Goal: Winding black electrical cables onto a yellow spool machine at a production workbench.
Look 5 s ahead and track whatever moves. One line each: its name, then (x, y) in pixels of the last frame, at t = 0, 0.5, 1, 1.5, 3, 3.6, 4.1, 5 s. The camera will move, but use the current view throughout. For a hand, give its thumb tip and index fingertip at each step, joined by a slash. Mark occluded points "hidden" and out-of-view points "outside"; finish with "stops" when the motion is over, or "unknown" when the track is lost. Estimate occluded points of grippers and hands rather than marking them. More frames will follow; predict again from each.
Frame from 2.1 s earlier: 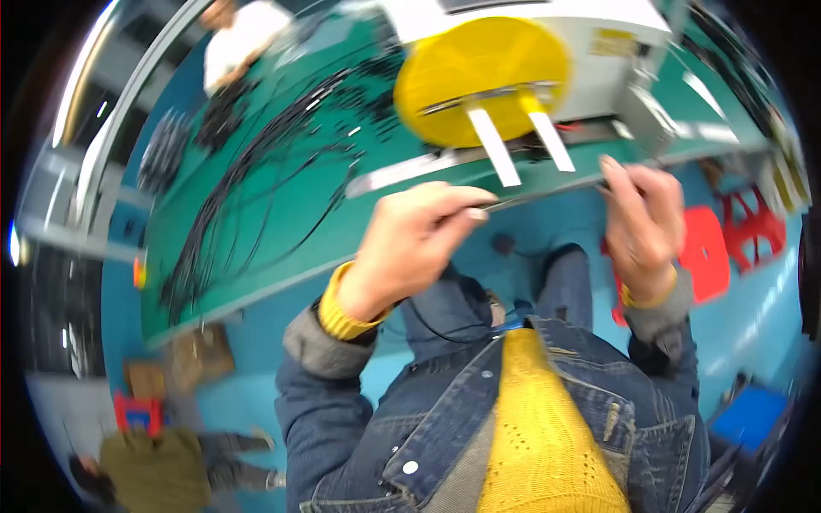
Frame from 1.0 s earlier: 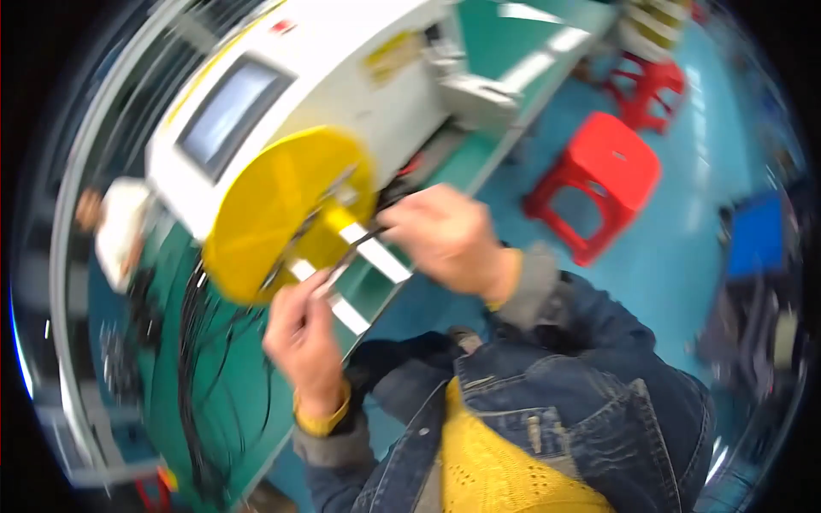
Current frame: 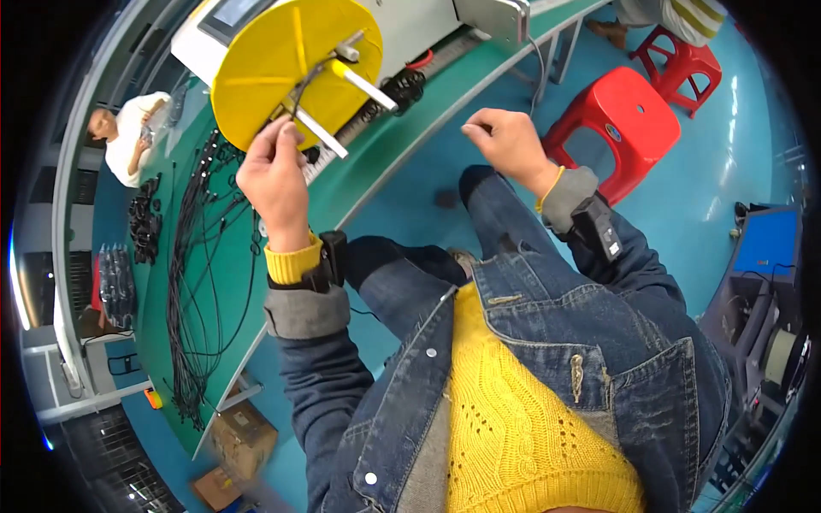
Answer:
black cable: (295, 105) (300, 119) (322, 124) (336, 97) (369, 123) (410, 256) (413, 251) (420, 260)
left hand: (287, 127)/(289, 120) (289, 148)/(289, 136) (315, 173)/(309, 158) (340, 125)/(329, 102) (373, 147)/(356, 138) (407, 215)/(428, 222) (435, 253)/(437, 265) (449, 267)/(445, 271)
right hand: (466, 130)/(470, 128) (476, 180)/(480, 180) (471, 183)/(475, 184) (413, 130)/(417, 127) (374, 135)/(372, 117) (406, 235)/(406, 228) (414, 251)/(414, 241) (425, 257)/(424, 243)

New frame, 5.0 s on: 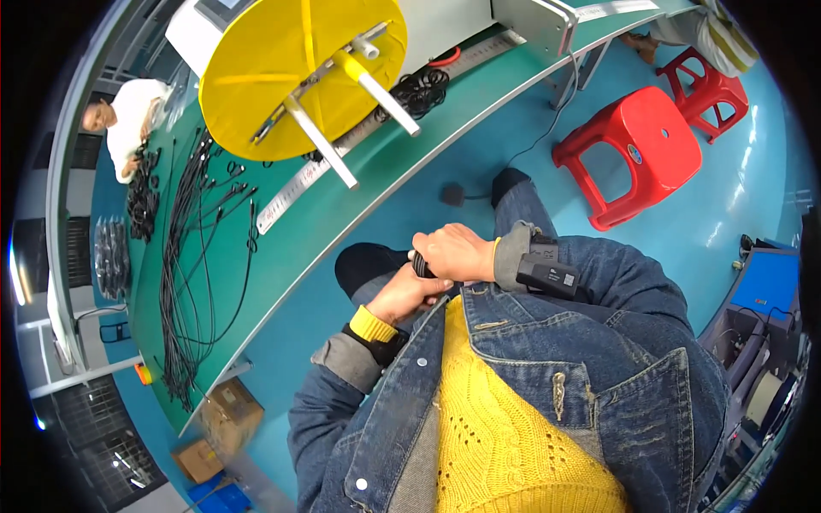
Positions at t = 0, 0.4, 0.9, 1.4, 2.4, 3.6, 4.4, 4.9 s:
black cable: (422, 265) (418, 264) (382, 237) (383, 233) (344, 219) (360, 242) (405, 264) (421, 273)
small black rubber band: hidden hidden hidden hidden (404, 229) (364, 235) hidden hidden
left hand: (451, 277)/(447, 280) (442, 285)/(440, 278) (414, 243)/(410, 248) (412, 235)/(407, 243) (378, 217)/(368, 209) (344, 246)/(384, 217) (453, 275)/(456, 277) (446, 282)/(443, 273)
right hand: (428, 262)/(428, 246) (432, 259)/(420, 249) (404, 108)/(406, 108) (386, 121)/(386, 116) (406, 225)/(401, 235) (412, 198)/(409, 204) (411, 261)/(431, 256) (404, 270)/(428, 263)

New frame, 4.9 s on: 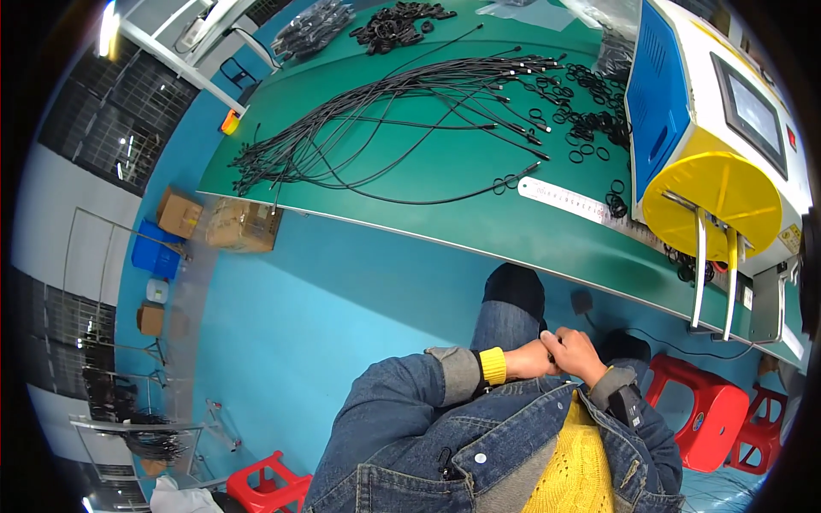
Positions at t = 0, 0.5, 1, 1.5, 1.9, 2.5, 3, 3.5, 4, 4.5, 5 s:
black cable: (552, 349) (392, 52) hidden hidden hidden hidden hidden hidden hidden hidden hidden
black cable: hidden hidden hidden hidden (366, 100) (285, 192) (334, 323) (558, 363) (687, 351) (704, 226) (706, 211)
left hand: (559, 374)/(562, 365) (362, 66)/(375, 67) (349, 126)/(348, 124) (353, 105)/(341, 102) (370, 97)/(364, 101) (283, 208)/(290, 198) (291, 305)/(297, 301) (560, 376)/(566, 367) (667, 342)/(671, 334) (696, 229)/(695, 221) (688, 218)/(689, 206)
right hand: (548, 335)/(558, 347) (568, 380)/(573, 382) (605, 471)/(583, 447) outside (592, 470)/(592, 434) (473, 273)/(492, 175) (423, 376)/(431, 365) (657, 412)/(660, 407) (707, 381)/(723, 376) (712, 261)/(721, 255) (708, 318)/(709, 318)

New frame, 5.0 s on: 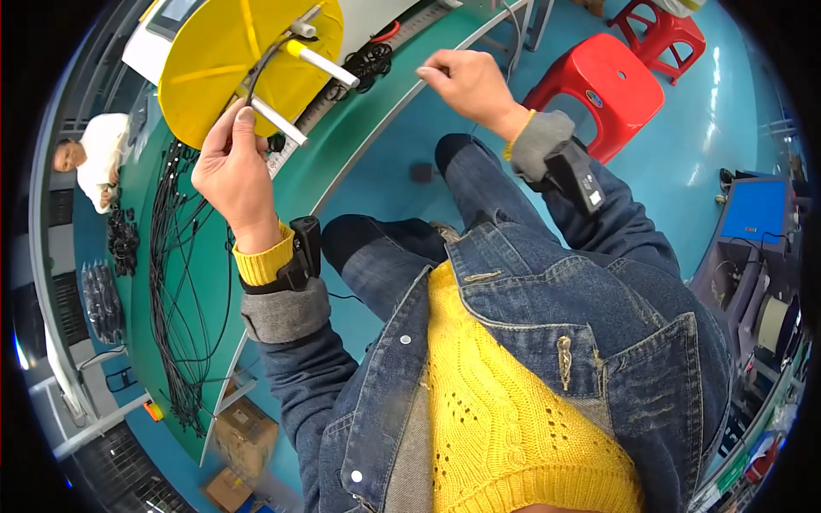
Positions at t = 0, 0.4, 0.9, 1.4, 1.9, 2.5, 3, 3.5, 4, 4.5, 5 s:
black cable: (254, 80) (257, 110) (287, 98) (309, 91) (310, 87) (318, 87) (392, 210) (409, 251) (399, 239) (385, 227) (343, 211)
left hand: (247, 110)/(247, 100) (248, 137)/(243, 126) (268, 153)/(257, 139) (296, 115)/(277, 92) (296, 121)/(245, 91) (315, 104)/(299, 106) (342, 186)/(356, 188) (425, 243)/(433, 253) (423, 239)/(425, 250) (416, 236)/(410, 243) (381, 210)/(381, 215)
right hand: (421, 72)/(428, 68) (455, 119)/(456, 118) (440, 134)/(443, 134) (362, 115)/(372, 111) (317, 108)/(315, 33) (322, 103)/(320, 69) (382, 183)/(381, 167) (408, 231)/(402, 220) (406, 225)/(405, 218) (407, 201)/(397, 196) (339, 119)/(339, 118)

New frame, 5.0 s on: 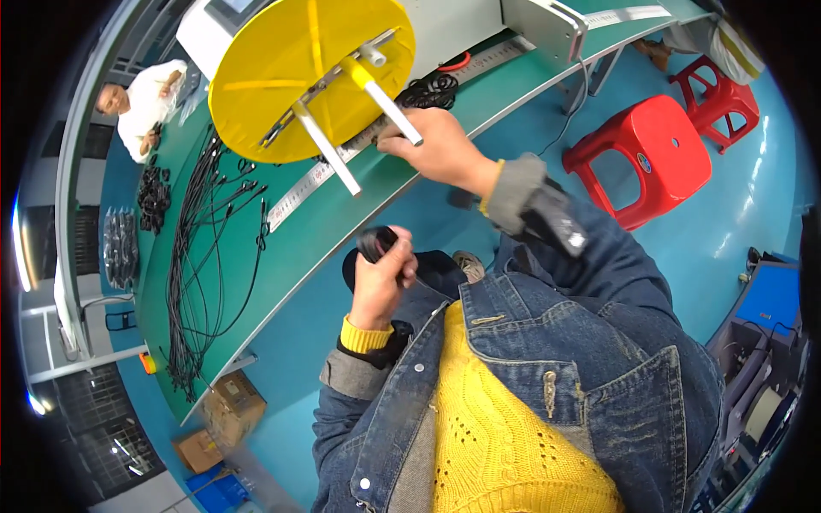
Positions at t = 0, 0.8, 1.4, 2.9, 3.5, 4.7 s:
black cable: (377, 244) (403, 254) (383, 252) (209, 256) (125, 262) hidden
black cable: (246, 301) (246, 301) (246, 301) (246, 301) (244, 309) (268, 282)
small black rubber band: hidden (430, 222) (385, 243) hidden hidden hidden
left hand: (414, 243)/(413, 247) (430, 261)/(427, 261) (342, 245)/(409, 220) (232, 255)/(241, 250) (273, 259)/(264, 256) (416, 188)/(413, 163)
right hand: (389, 141)/(389, 139) (438, 232)/(423, 229) (444, 224)/(446, 230) (443, 278)/(464, 284) (453, 282)/(460, 279) (485, 91)/(479, 61)

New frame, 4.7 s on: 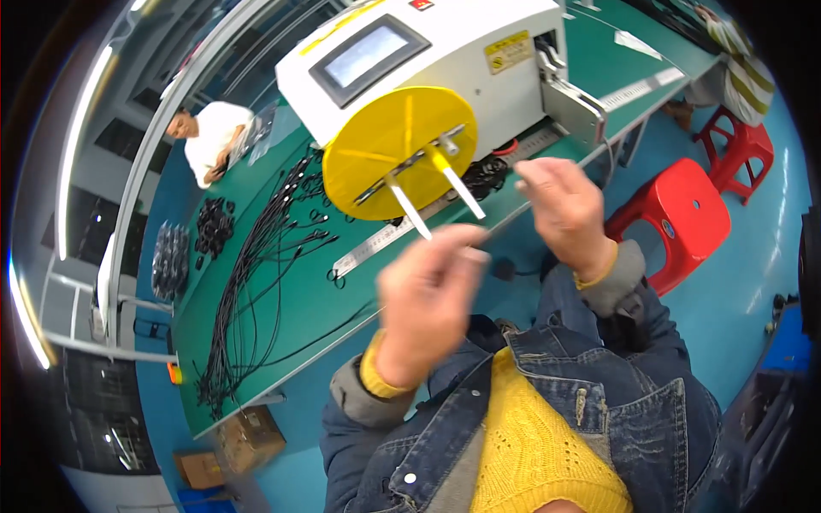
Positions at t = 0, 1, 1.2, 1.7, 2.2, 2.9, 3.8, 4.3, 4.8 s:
black cable: (372, 308) (396, 206) (415, 210) (435, 212) (456, 186) (435, 200) (492, 275) (474, 334) (476, 334)
left hand: (479, 256)/(479, 239) (376, 205)/(375, 196) (381, 223)/(378, 210) (403, 239)/(396, 223) (438, 213)/(424, 186) (437, 231)/(399, 186) (486, 289)/(475, 271) (481, 319)/(492, 317) (489, 324)/(490, 333)
right hand: (529, 185)/(525, 164) (535, 229)/(543, 231) (536, 248)/(542, 249) (524, 251)/(529, 252) (445, 224)/(460, 220) (449, 230)/(455, 143) (485, 266)/(495, 247) (471, 310)/(473, 296) (467, 326)/(467, 310)

